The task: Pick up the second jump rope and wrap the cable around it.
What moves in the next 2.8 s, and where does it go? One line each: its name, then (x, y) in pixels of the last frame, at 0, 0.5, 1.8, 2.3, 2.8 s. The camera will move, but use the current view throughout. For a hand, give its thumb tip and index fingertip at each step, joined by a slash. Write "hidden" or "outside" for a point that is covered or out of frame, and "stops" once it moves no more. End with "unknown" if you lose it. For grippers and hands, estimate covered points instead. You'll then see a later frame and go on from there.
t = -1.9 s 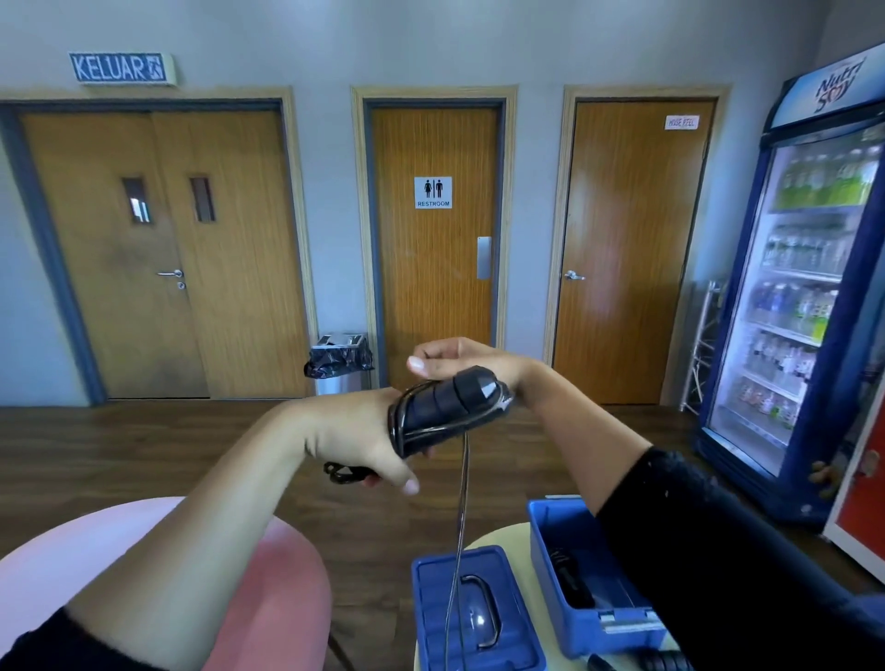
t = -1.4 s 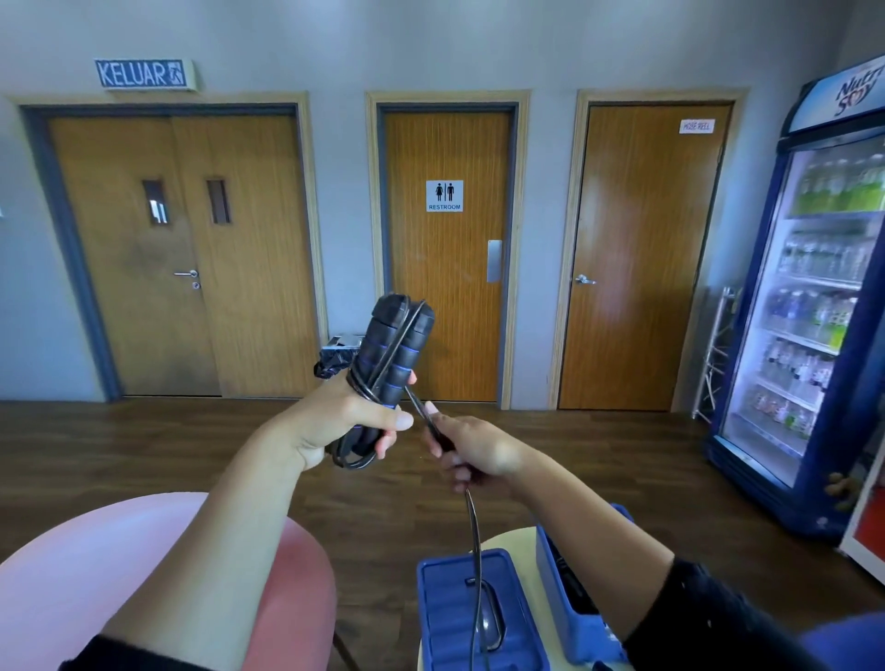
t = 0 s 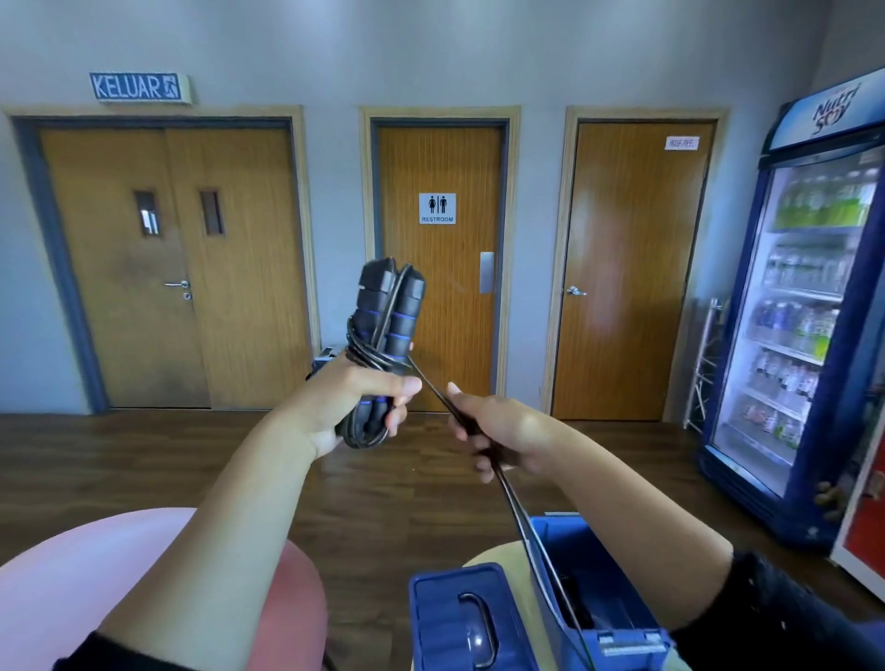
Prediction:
jump rope with black and blue handles: (380, 353) (427, 413) (435, 445) (409, 389) (404, 380)
left hand: (416, 398)/(392, 380) (434, 462)/(417, 446) (427, 504)/(443, 435) unknown
right hand: (445, 381)/(461, 433) (416, 362)/(425, 362) (417, 372)/(441, 377) (449, 379)/(467, 422) (451, 408)/(459, 457)

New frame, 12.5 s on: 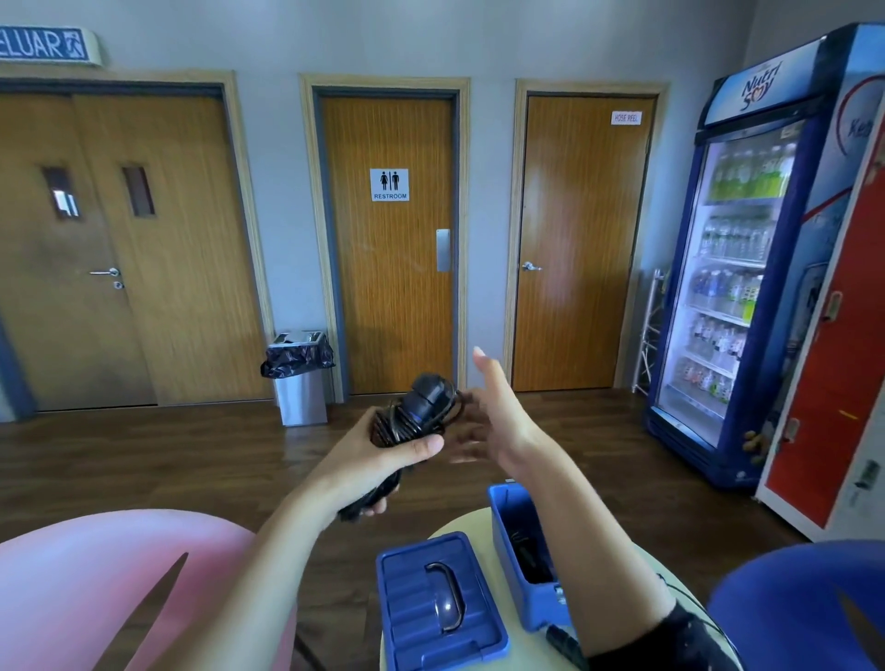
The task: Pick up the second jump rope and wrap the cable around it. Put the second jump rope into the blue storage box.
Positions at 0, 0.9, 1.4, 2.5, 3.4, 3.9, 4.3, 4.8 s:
jump rope with black and blue handles: (401, 434) (408, 400) (429, 394) (545, 443) (570, 525) (553, 535) (555, 537) (557, 546)
left hand: (452, 448)/(419, 434) (353, 347)/(362, 380) (383, 339)/(384, 379) (495, 448)/(509, 461) (534, 501)/(529, 495) (523, 521)/(506, 500) (525, 528)/(507, 508) (524, 529)/(507, 509)
right hand: (470, 352)/(431, 407) (450, 361)/(449, 379) (482, 344)/(472, 373) (534, 443)/(543, 429) (555, 514)/(569, 501) (547, 531)/(562, 525) (546, 537)/(563, 519) (554, 554)/(557, 512)

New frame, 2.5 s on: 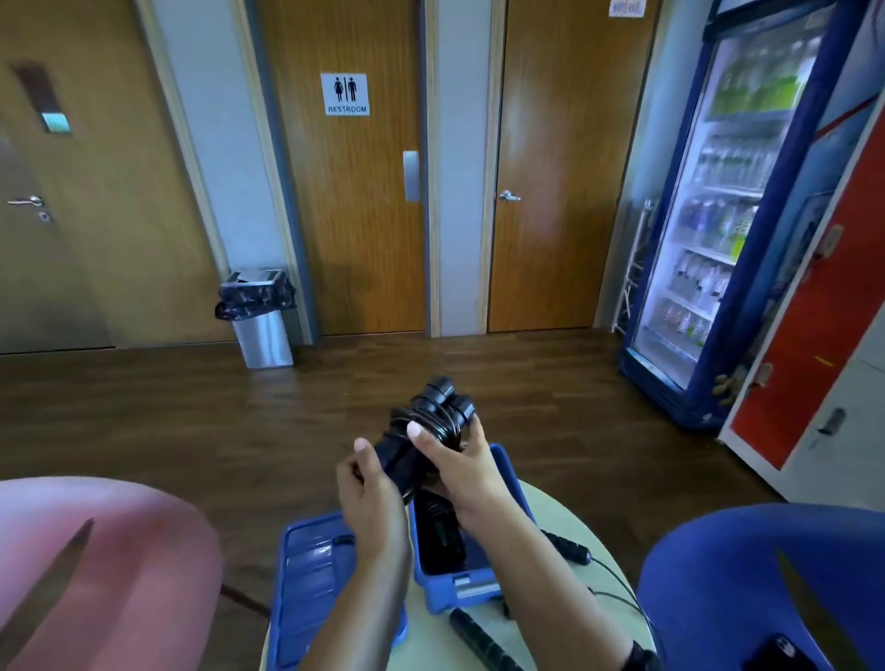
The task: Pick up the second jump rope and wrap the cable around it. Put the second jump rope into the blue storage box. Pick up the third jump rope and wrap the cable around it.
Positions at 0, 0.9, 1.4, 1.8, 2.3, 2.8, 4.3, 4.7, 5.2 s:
jump rope with black and blue handles: (422, 433) (487, 503) (475, 508) (476, 511) (478, 521) (477, 516) (483, 525) stops
jump rope with black and green handles: (485, 643) (485, 643) (485, 643) (485, 643) (485, 643) (485, 643) (555, 670) (613, 648) (618, 586)
left hand: (356, 440)/(379, 454) (443, 479)/(439, 471) (437, 497)/(422, 472) (438, 504)/(424, 479) (438, 504)/(423, 481) (438, 513)/(422, 488) outside/(491, 635) (617, 670)/(568, 591) (584, 544)/(571, 516)
right hand: (405, 434)/(430, 411) (469, 492)/(495, 471) (467, 503)/(488, 494) (465, 510)/(490, 487) (472, 528)/(483, 480) (467, 525)/(486, 485) (586, 666)/(585, 665) (608, 614)/(594, 629) (603, 575)/(590, 565)

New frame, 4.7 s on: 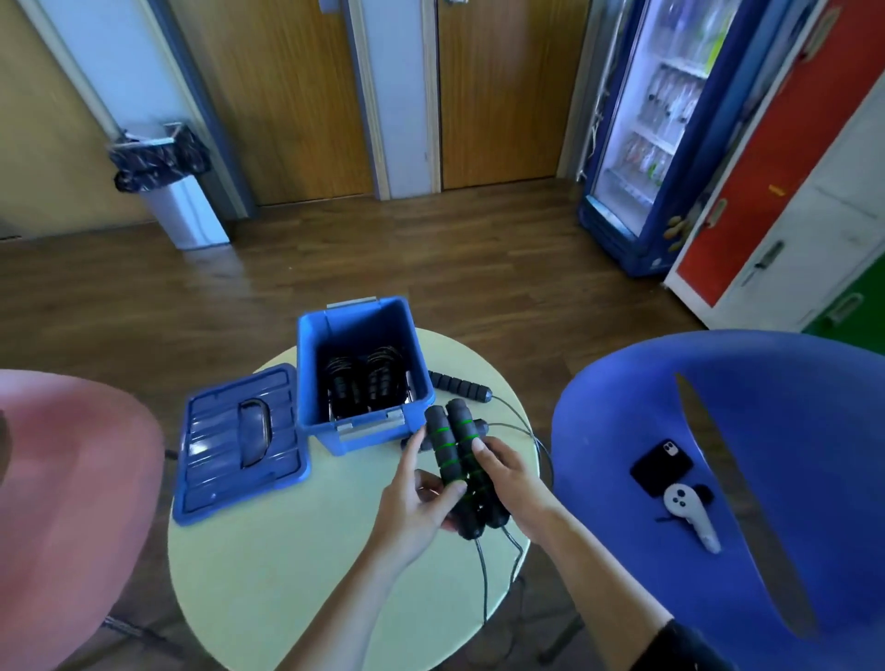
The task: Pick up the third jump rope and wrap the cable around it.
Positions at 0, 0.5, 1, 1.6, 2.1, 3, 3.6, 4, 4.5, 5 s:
jump rope with black and green handles: (466, 468) (448, 414) (376, 373) (258, 270) outside (178, 147) (246, 135) (250, 195) outside outside
left hand: (465, 485)/(429, 424) (409, 378)/(407, 353) (368, 297)/(358, 318) (304, 353)/(278, 260) outside/(120, 126) (239, 153)/(268, 176) (294, 171)/(305, 170) (314, 274)/(296, 247) (239, 121)/(258, 59) (323, 78)/(277, 63)
right hand: (469, 440)/(457, 453) (434, 406)/(431, 399) (358, 438)/(378, 357) (290, 313)/(295, 301) (147, 94)/(134, 207) (362, 166)/(409, 257) (365, 53)/(434, 208) (262, 119)/(244, 109) (305, 16)/(345, 76) (367, 73)/(408, 175)

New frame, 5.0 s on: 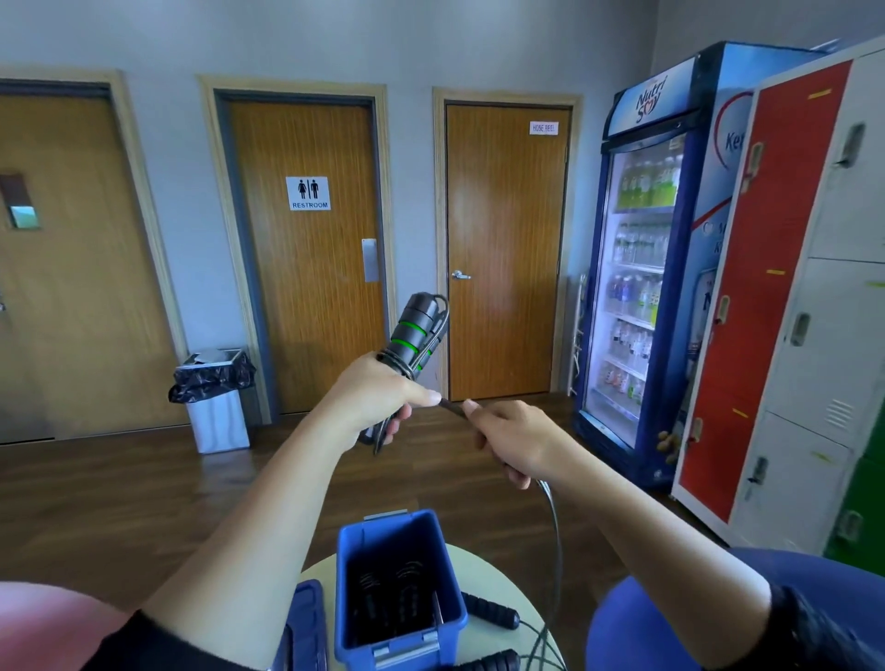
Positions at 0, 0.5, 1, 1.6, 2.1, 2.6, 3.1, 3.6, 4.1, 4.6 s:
jump rope with black and green handles: (401, 362) (449, 433) (433, 352) (457, 397) (468, 345) (422, 334) (485, 410) (463, 347) (434, 381) (487, 382)
left hand: (438, 399)/(414, 389) (447, 499)/(467, 458) (476, 392)/(461, 383) (455, 446)/(454, 366) (495, 396)/(498, 336) (451, 373)/(424, 347) (482, 474)/(500, 440) (495, 397)/(495, 361) (434, 430)/(407, 363) (538, 419)/(526, 403)
right hand: (462, 399)/(481, 446) (436, 377)/(443, 369) (474, 356)/(496, 400) (467, 354)/(492, 363) (497, 327)/(519, 365) (487, 379)/(508, 404) (469, 356)/(489, 348) (484, 346)/(496, 394) (495, 397)/(512, 410) (497, 376)/(513, 376)

